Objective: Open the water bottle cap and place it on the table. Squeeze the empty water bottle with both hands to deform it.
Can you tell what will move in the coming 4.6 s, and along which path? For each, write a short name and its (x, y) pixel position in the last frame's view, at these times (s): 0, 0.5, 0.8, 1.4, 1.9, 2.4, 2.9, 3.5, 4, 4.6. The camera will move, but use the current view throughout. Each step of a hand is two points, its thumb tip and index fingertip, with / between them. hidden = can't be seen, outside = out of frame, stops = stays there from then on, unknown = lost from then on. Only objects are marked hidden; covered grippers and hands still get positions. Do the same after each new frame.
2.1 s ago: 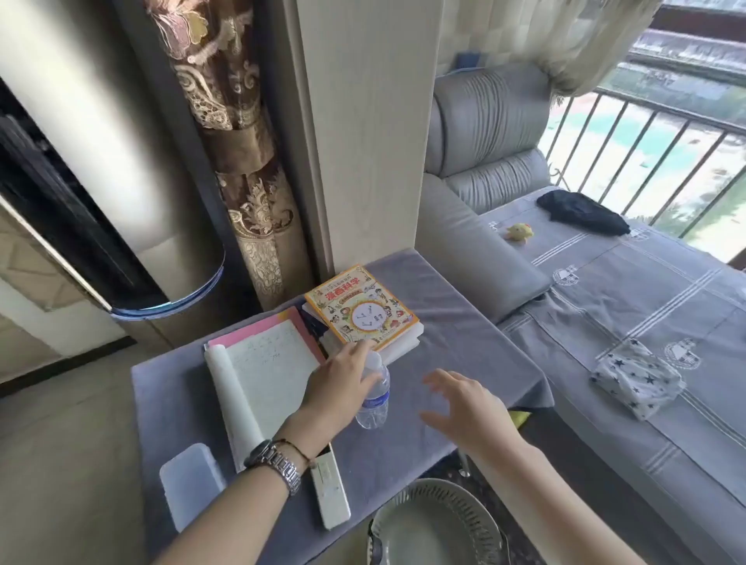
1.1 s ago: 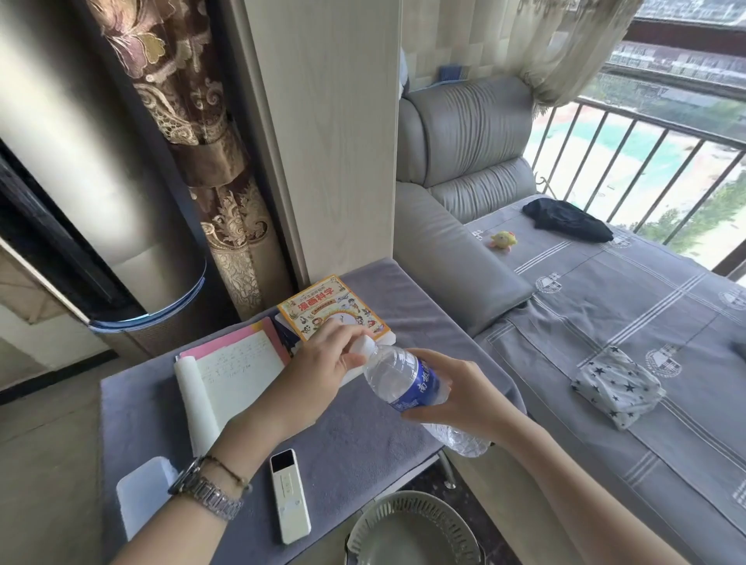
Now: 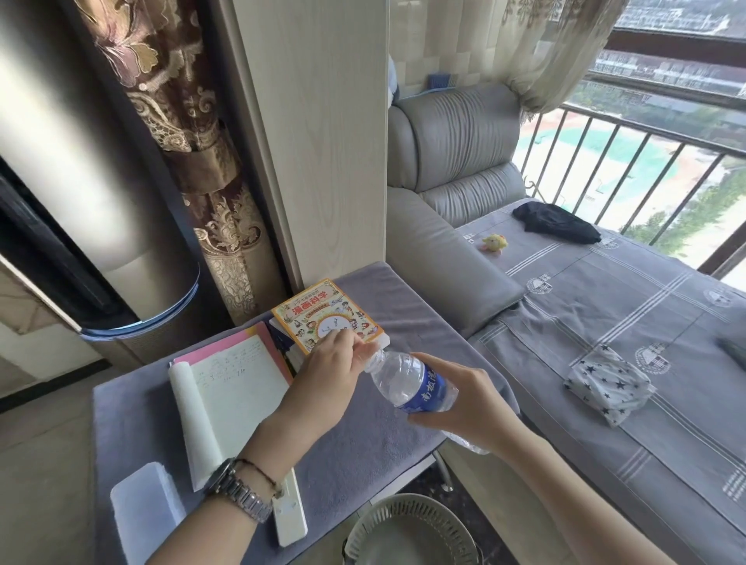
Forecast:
clear plastic water bottle with blue label: (425, 396) (429, 401) (441, 400) (446, 390) (442, 390) (437, 372) (422, 358) (425, 351) (416, 351) (417, 347)
small white bottle cap: (372, 356) (370, 361) (365, 360) (363, 417) (361, 431) stops
left hand: (376, 340)/(364, 350) (371, 367)/(378, 346) (371, 370)/(367, 352) (365, 424)/(366, 408) (355, 441)/(354, 410) (444, 409)/(428, 365) (423, 372)/(418, 344) (418, 372)/(412, 366) (414, 377)/(406, 376) (415, 380)/(407, 369)
right hand: (408, 420)/(404, 354) (413, 427)/(408, 361) (429, 425)/(423, 364) (432, 413)/(429, 356) (428, 412)/(427, 356) (418, 383)/(432, 335) (425, 406)/(422, 372) (423, 386)/(426, 371) (421, 389)/(423, 372) (422, 400)/(422, 393)

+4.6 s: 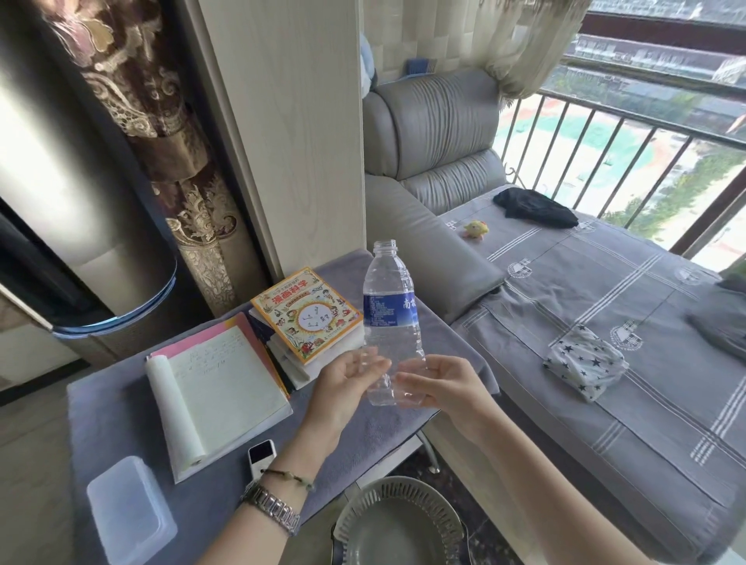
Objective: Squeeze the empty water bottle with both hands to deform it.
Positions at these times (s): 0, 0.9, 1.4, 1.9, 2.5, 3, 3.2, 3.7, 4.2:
clear plastic water bottle with blue label: (392, 327) (393, 329) (394, 334) (384, 348) (380, 353) (386, 359) (387, 360) (396, 360) (390, 377)
left hand: (389, 359)/(383, 350) (386, 369)/(383, 373) (388, 377)/(383, 379) (387, 338)/(384, 332) (382, 336)/(374, 340) (394, 344)/(380, 343) (392, 344)/(380, 344) (395, 344)/(374, 313) (390, 343)/(367, 317)
right hand: (396, 379)/(397, 372) (397, 367)/(396, 354) (401, 352)/(404, 341) (393, 365)/(394, 353) (387, 373)/(390, 358) (392, 346)/(401, 316) (394, 344)/(404, 315) (402, 343)/(410, 316) (396, 356)/(405, 331)

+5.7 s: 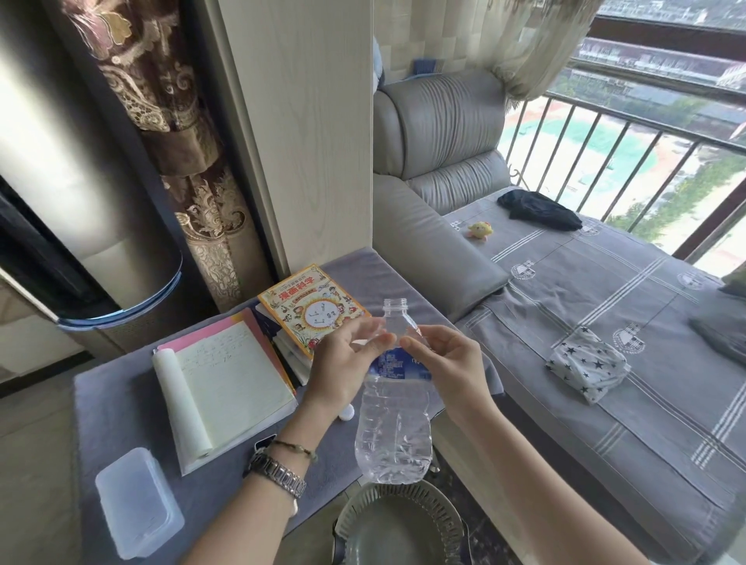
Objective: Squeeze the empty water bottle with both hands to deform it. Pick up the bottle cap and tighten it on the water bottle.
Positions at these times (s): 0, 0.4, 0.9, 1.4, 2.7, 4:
clear plastic water bottle with blue label: (395, 394) (387, 400) (325, 423) (277, 443) (369, 448) (404, 458)
small white bottle cap: (346, 411) (346, 411) (346, 411) (346, 411) (390, 348) (427, 355)
left hand: (397, 331)/(386, 317) (380, 344)/(371, 330) (314, 376)/(305, 358) (274, 398)/(268, 382) (379, 390)/(375, 368) (417, 394)/(411, 373)
right hand: (400, 340)/(405, 335) (388, 348)/(392, 339) (334, 382)/(337, 359) (347, 421)/(351, 398) (398, 355)/(378, 338) (422, 354)/(406, 355)

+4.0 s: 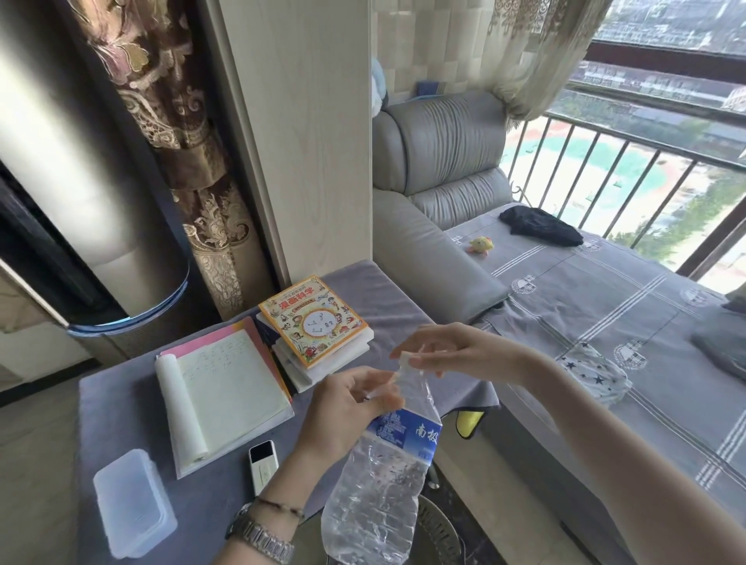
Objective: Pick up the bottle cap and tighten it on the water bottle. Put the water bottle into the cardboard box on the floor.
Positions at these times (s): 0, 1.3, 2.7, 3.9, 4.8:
clear plastic water bottle with blue label: (387, 460) (352, 465) outside outside outside
small white bottle cap: (410, 360) (369, 355) outside hidden hidden
left hand: (401, 398)/(396, 378) (363, 390)/(357, 370) (648, 468)/(661, 474) outside outside
right hand: (405, 358)/(392, 359) (366, 346)/(355, 356) outside outside unknown

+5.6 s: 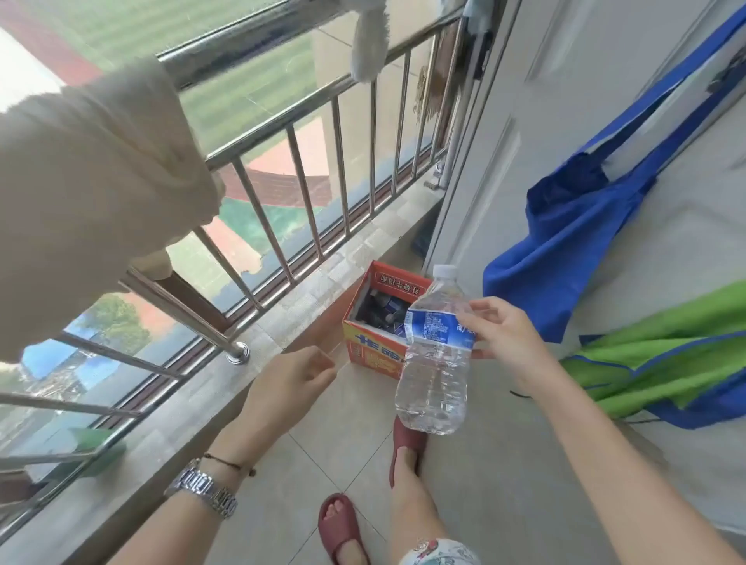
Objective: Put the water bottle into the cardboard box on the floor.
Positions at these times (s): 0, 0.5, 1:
clear plastic water bottle with blue label: (436, 353) (420, 279) (410, 308)
small white bottle cap: (444, 273) (410, 243) (388, 295)
left hand: (334, 367)/(336, 366) (371, 286)/(371, 289) (366, 299)/(366, 301)
right hand: (457, 312)/(457, 310) (424, 262)/(427, 255) (412, 295)/(405, 290)

